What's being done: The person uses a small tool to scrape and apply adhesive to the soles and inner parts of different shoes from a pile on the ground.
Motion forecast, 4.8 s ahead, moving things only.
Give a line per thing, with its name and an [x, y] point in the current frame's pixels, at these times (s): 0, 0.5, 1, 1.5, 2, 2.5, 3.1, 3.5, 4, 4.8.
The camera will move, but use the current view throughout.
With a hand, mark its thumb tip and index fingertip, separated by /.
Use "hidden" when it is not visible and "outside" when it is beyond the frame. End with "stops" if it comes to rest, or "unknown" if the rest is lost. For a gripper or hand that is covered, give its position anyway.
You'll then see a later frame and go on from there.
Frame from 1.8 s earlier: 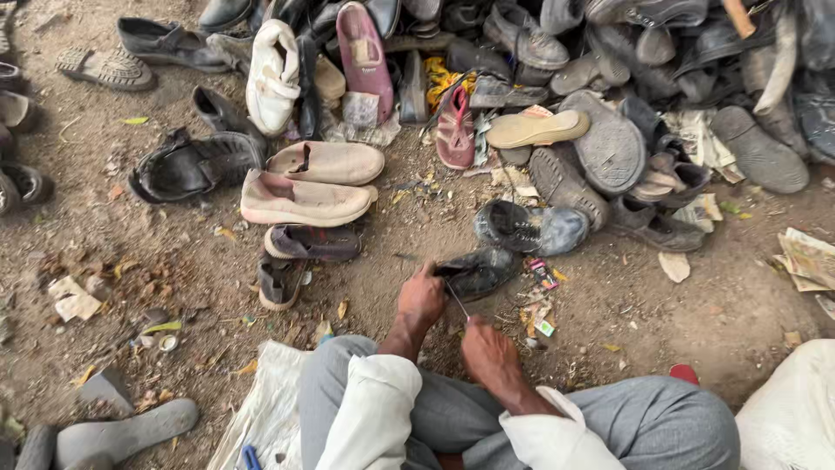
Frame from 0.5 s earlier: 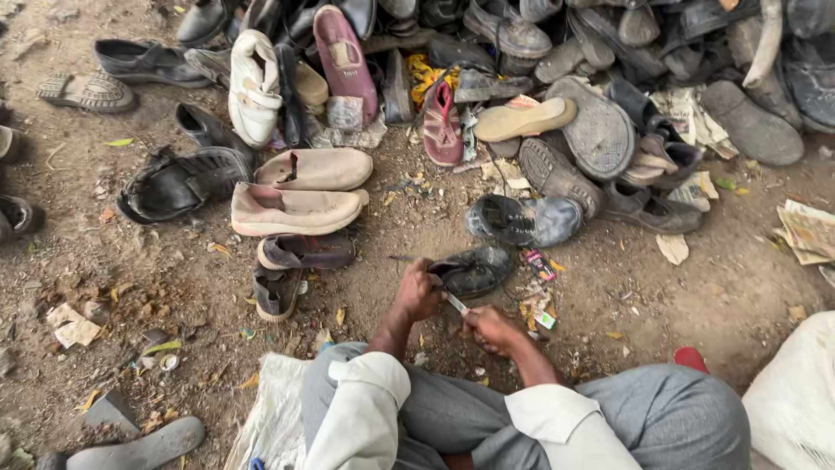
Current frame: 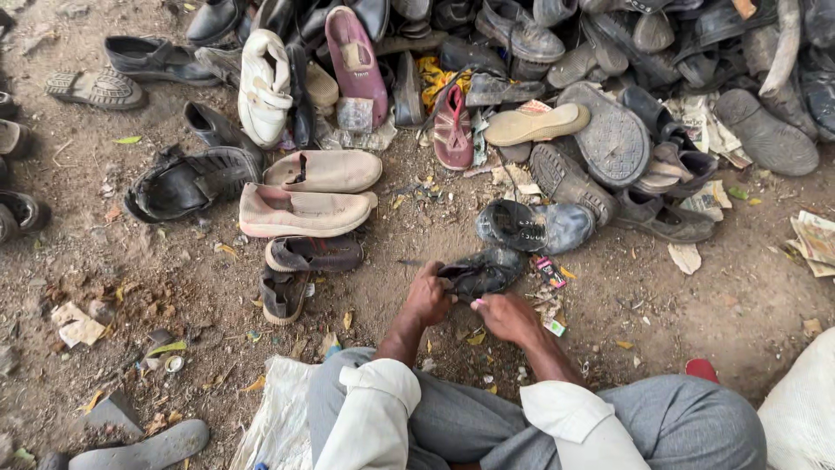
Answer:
small black lace-up shoe: [481, 274] [484, 275] [487, 265] [474, 268] [483, 269] [482, 263] [482, 256] [481, 260] stops
small knife with pink handle: [474, 303] [462, 310] [452, 322] [467, 321] [473, 334] hidden hidden hidden [480, 341] [477, 316]
left hand: [455, 295]/[453, 281] [454, 289]/[448, 274] [460, 283]/[450, 274] [454, 314]/[447, 305] [486, 314]/[472, 308] [489, 305]/[478, 304] [493, 296]/[483, 294] [502, 304]/[490, 303] [478, 302]/[477, 292] [483, 303]/[484, 298]
right hand: [476, 302]/[488, 315] [462, 314]/[457, 333] [447, 336]/[448, 356] [470, 321]/[464, 338] [469, 338]/[466, 356] [468, 339]/[462, 349] [461, 331]/[457, 338] [471, 327]/[465, 334] [476, 344]/[472, 355] [481, 334]/[477, 338]

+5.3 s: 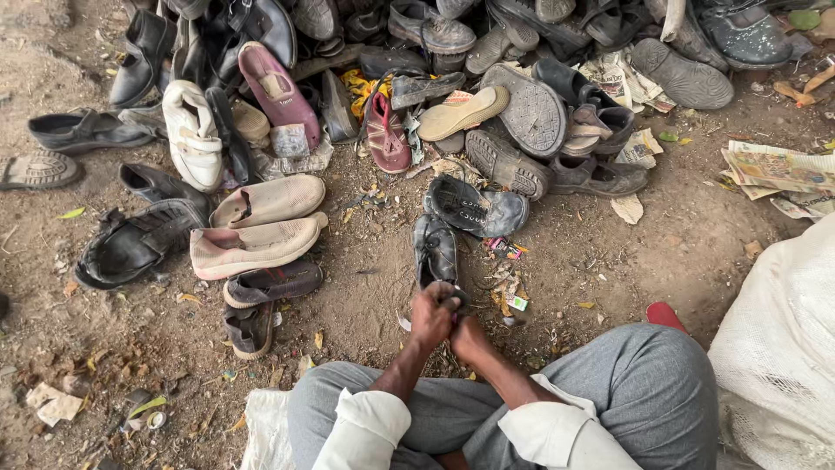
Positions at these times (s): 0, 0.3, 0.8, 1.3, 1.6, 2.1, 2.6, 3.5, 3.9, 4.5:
small black lace-up shoe: [436, 258] [443, 261] [421, 265] [419, 262] [416, 253] [392, 303] [389, 299] [391, 295] [397, 301] [402, 297]
small knife with pink handle: [454, 314] [458, 314] [460, 305] [460, 314] [454, 325] [454, 315] [445, 305] [439, 309] [436, 327] [435, 320]
left hand: [455, 299]/[458, 294] [435, 311]/[448, 300] [454, 301]/[447, 292] [456, 295]/[454, 293] [455, 282]/[451, 277] [451, 297]/[432, 281] [428, 294]/[422, 284] [424, 276]/[419, 272] [422, 272]/[418, 268] [416, 265]/[415, 266]
right hand: [452, 320]/[446, 327] [457, 321]/[456, 333] [460, 314]/[455, 329] [460, 326]/[458, 334] [456, 340]/[454, 354] [452, 321]/[453, 332] [438, 309]/[443, 330] [437, 320]/[436, 329] [431, 328]/[430, 341] [434, 328]/[435, 342]

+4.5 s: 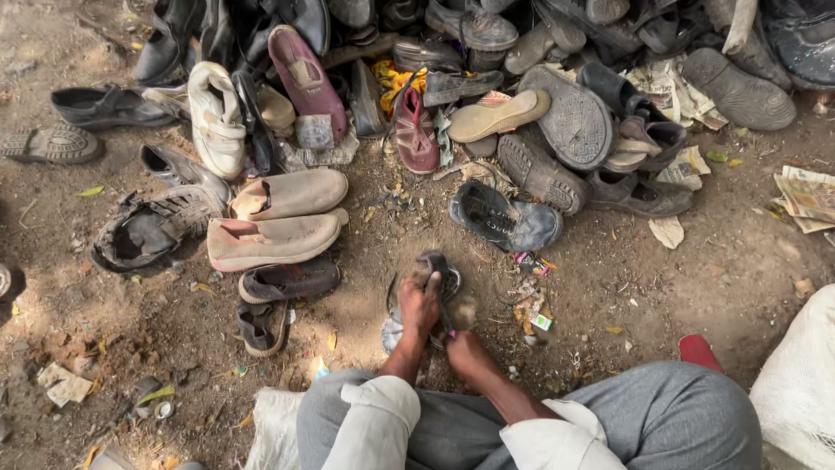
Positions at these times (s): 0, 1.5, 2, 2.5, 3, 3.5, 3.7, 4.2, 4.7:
small knife with pink handle: [449, 328] [439, 367] [449, 336] [443, 322] [451, 308] [447, 324] [452, 338] [453, 366] [450, 369]
left hand: [436, 271]/[434, 272] [427, 271]/[423, 275] [441, 288]/[425, 285] [430, 279]/[420, 283] stops
right hand: [448, 336]/[448, 350] [439, 368]/[444, 390] [449, 339]/[450, 346] [447, 330]/[449, 339] [453, 308]/[458, 300] [451, 335]/[459, 335] [453, 345]/[460, 348] [457, 372]/[460, 376] [449, 376]/[450, 386]

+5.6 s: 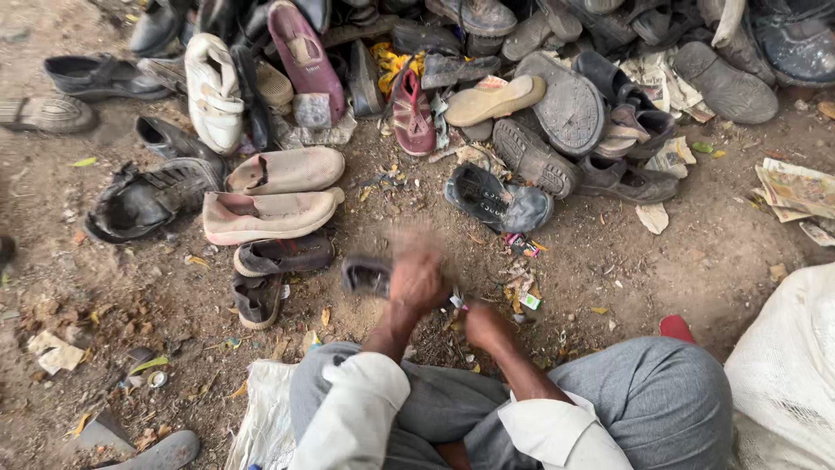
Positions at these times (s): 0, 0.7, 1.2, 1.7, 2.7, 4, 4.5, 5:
small black lace-up shoe: [391, 278] [388, 295] [385, 289] [389, 281] [381, 288] [398, 284] [406, 285] [403, 289]
small knife with pink handle: [459, 302] [455, 302] [450, 312] [439, 326] [427, 325] [427, 313] [448, 320] [440, 318]
left hand: [453, 272]/[440, 250] [443, 276]/[433, 274] [440, 264]/[431, 270] [445, 262]/[433, 268] [438, 282]/[423, 251] [432, 249]/[404, 243] [423, 244]/[405, 245] [421, 241]/[403, 242]
right hand: [461, 313]/[460, 310] [457, 311]/[465, 312] [452, 326]/[456, 333] [437, 337]/[438, 343] [432, 338]/[436, 352] [429, 329]/[441, 338] [450, 325]/[462, 335] [442, 327]/[451, 334]

